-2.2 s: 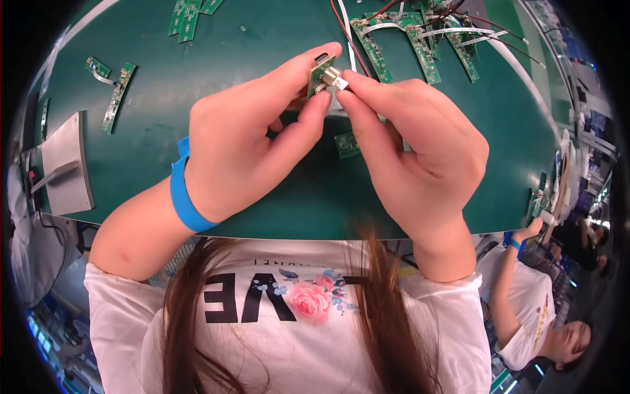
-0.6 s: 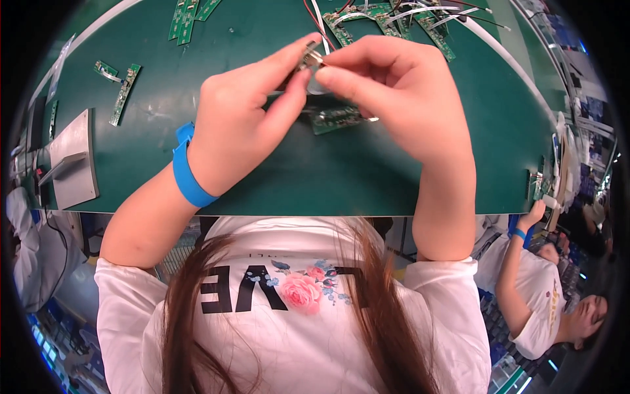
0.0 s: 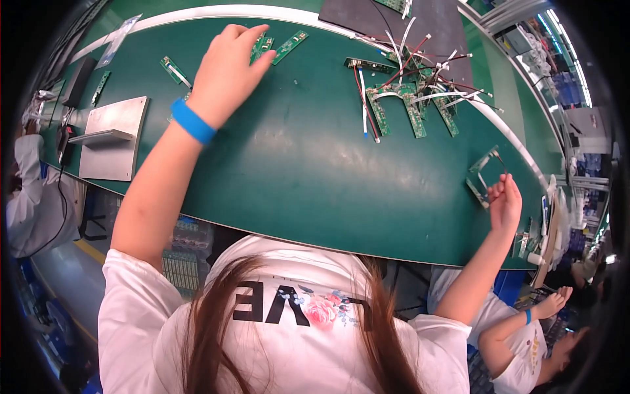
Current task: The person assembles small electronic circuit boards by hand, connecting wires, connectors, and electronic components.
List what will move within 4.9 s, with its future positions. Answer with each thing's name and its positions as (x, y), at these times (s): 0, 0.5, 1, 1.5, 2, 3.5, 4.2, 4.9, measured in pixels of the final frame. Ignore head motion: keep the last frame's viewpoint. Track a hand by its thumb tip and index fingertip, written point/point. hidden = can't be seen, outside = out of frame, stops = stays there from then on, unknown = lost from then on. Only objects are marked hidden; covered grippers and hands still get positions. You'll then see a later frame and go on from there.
pair of green circuit boards joined by cables: (485, 177) (502, 176) stops
narrow green circuit board with USB port: (289, 46) (368, 72) (363, 135) (358, 190) (350, 163) (336, 121) stops
green circuit board with ribbon cable and red-black wire: (413, 111) (413, 111) (413, 111) (413, 111) (413, 111) (413, 111) (395, 147) (376, 181)
left hand: (271, 49)/(266, 28) (354, 84)/(345, 79) (359, 120)/(347, 97) (326, 192)/(337, 186) (333, 176)/(340, 159) (319, 136)/(323, 123) (318, 132)/(322, 117) (322, 135)/(324, 122)
right hand: (510, 177)/(502, 177) (466, 149)/(460, 145) (383, 149)/(370, 150) (360, 188)/(351, 194) (445, 64)/(457, 68) (384, 221)/(408, 178) (389, 199)/(391, 184) (408, 159)/(396, 157)

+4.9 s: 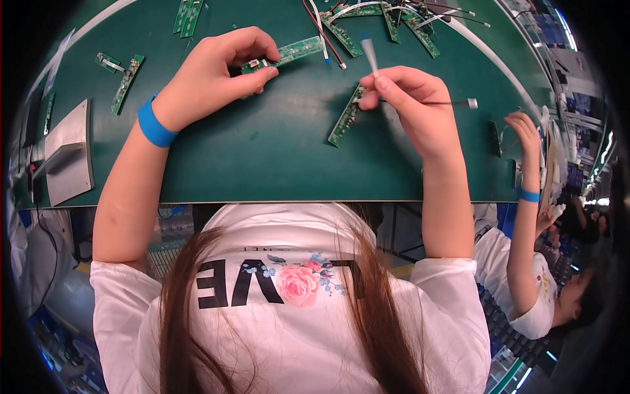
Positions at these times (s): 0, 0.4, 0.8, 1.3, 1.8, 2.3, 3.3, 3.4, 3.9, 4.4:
narrow green circuit board with USB port: (283, 55) (317, 56) (309, 93) (308, 100) (306, 93) (304, 86) (281, 52) (290, 60) (296, 68) (312, 74)
green circuit board with ribbon cable and red-black wire: (346, 116) (391, 108) (337, 47) (332, 42) (331, 41) (330, 42) (328, 95) (331, 98) (392, 72) (403, 76)
left hand: (270, 75)/(270, 61) (308, 58)/(313, 46) (293, 74)/(309, 58) (285, 83)/(298, 71) unknown
right hand: (380, 83)/(364, 82) (361, 52)/(356, 47) (336, 71)/(339, 69) (317, 80)/(320, 78) (315, 80)/(319, 75) (313, 74)/(317, 70) (395, 34)/(354, 19) (361, 30)/(331, 34) (317, 64)/(311, 52) (324, 70)/(319, 60)

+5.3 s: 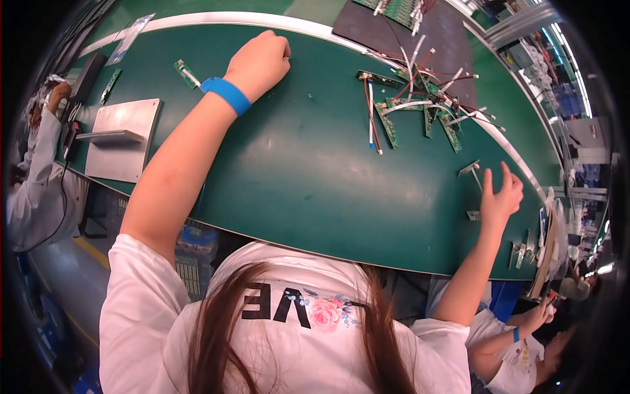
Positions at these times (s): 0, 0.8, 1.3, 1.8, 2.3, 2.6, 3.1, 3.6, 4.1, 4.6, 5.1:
narrow green circuit board with USB port: hidden (372, 157) (365, 189) (361, 187) (360, 169) (365, 168) (343, 160) (336, 235) (369, 167) (365, 163) (364, 157)
green circuit board with ribbon cable and red-black wire: (388, 124) (388, 124) (388, 124) (395, 117) (411, 160) (406, 171) (418, 168) (428, 165) (395, 180) hidden hidden
left hand: (285, 58)/(279, 51) (342, 148)/(360, 137) (330, 198)/(336, 191) (336, 194)/(348, 180) (341, 180)/(351, 166) (343, 176)/(355, 163) (334, 164)/(337, 153) (324, 232)/(332, 225) (363, 174)/(373, 158) (359, 164)/(367, 158) (360, 158)/(370, 153)
right hand: (489, 172)/(499, 165) (378, 156)/(369, 160) (367, 178)/(362, 190) (405, 103)/(406, 96) (417, 137)/(406, 123) (414, 138)/(411, 147) (464, 136)/(455, 141) (482, 140)/(469, 141) (401, 151)/(401, 157) (387, 175)/(392, 169) (378, 166)/(381, 161)

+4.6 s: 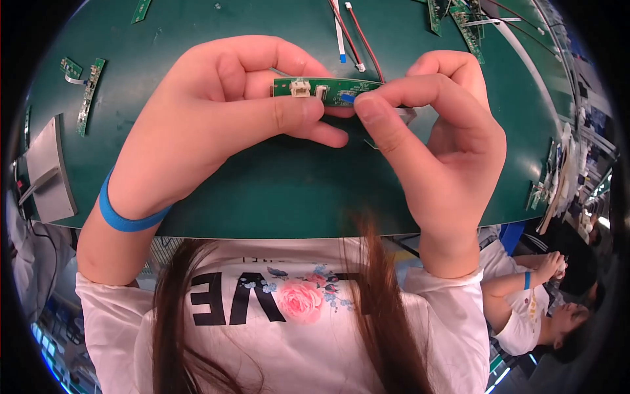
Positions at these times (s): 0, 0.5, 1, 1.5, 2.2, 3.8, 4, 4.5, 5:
narrow green circuit board with USB port: (328, 92) (324, 82) (324, 85) (325, 87) (318, 90) (322, 73) (323, 98) (348, 130) (348, 114)
green circuit board with ribbon cable and red-black wire: hidden hidden hidden hidden (388, 145) (400, 166) (397, 176) hidden hidden
left hand: (308, 106)/(327, 85) (307, 91)/(334, 74) (312, 97)/(334, 81) (312, 91)/(334, 81) (311, 101)/(330, 81) (308, 85)/(314, 69) (332, 123)/(345, 64) (330, 151)/(359, 81) (284, 127)/(300, 60)
right hand: (373, 112)/(382, 101) (352, 99)/(356, 89) (340, 105)/(353, 93) (356, 119)/(372, 106) (331, 105)/(339, 99) (392, 55)/(397, 52) (348, 120)/(352, 93) (370, 120)/(361, 97) (361, 141)/(366, 93)

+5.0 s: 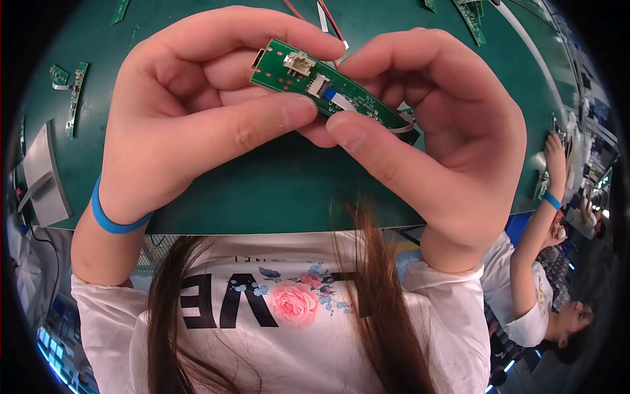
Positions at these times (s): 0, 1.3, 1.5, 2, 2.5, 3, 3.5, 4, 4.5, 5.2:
narrow green circuit board with USB port: (333, 91) (351, 92) (369, 89) (380, 105) (369, 104) (339, 51) outside outside outside (275, 19)
green circuit board with ribbon cable and red-black wire: hidden (390, 35) hidden hidden hidden (394, 107) (364, 97) (388, 72) (375, 57) (364, 53)
left hand: (260, 110)/(277, 37) (312, 105)/(325, 68) (327, 105)/(345, 70) (335, 114)/(352, 81) (333, 111)/(342, 93) (294, 57)/(322, 39) (247, 15)/outside (229, 1)/outside outside (289, 58)/outside
right hand: (348, 120)/(351, 63) (359, 109)/(356, 100) (377, 99)/(379, 91) (380, 111)/(390, 105) (367, 111)/(377, 105) (430, 22)/(402, 28) (285, 234)/(272, 218) (251, 121)/(242, 80) (243, 103)/(227, 81) (410, 24)/(386, 11)

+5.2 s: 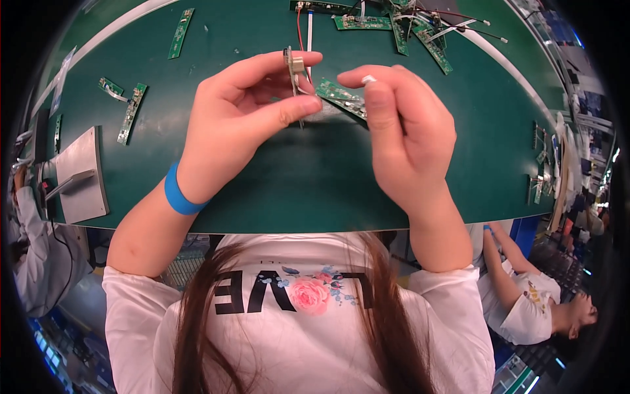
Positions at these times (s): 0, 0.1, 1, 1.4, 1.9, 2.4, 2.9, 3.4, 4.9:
narrow green circuit board with USB port: (295, 83) (311, 90) (332, 107) (414, 115) (477, 114) (520, 117) (520, 117) (520, 117) hidden
green circuit board with ribbon cable and red-black wire: (343, 99) (340, 101) (345, 97) (433, 147) (486, 140) (523, 136) (523, 136) (523, 136) hidden
narrow green circuit board with USB port: (180, 33) (180, 33) (180, 33) (180, 33) (240, 37) (328, 77) (331, 161) (330, 131) (293, 51)
green circuit board with ribbon cable and red-black wire: (362, 23) (362, 23) (362, 23) (362, 23) (362, 23) (362, 23) (362, 23) (362, 23) (439, 112)
left hand: (303, 105)/(312, 60) (315, 129)/(320, 63) (310, 135)/(331, 86) (276, 71)/(267, 31) (248, 23)/(239, 15) (303, 73)/(286, 26) (307, 171)/(307, 160) (315, 153)/(312, 131) (284, 68)/(285, 42)
right hand: (358, 83)/(349, 77) (349, 94)/(351, 84) (346, 126)/(348, 119) (441, 99)/(434, 99) (497, 85)/(503, 77) (356, 87)/(348, 128) (339, 151)/(363, 176) (382, 44)/(379, 54) (498, 64)/(477, 62)

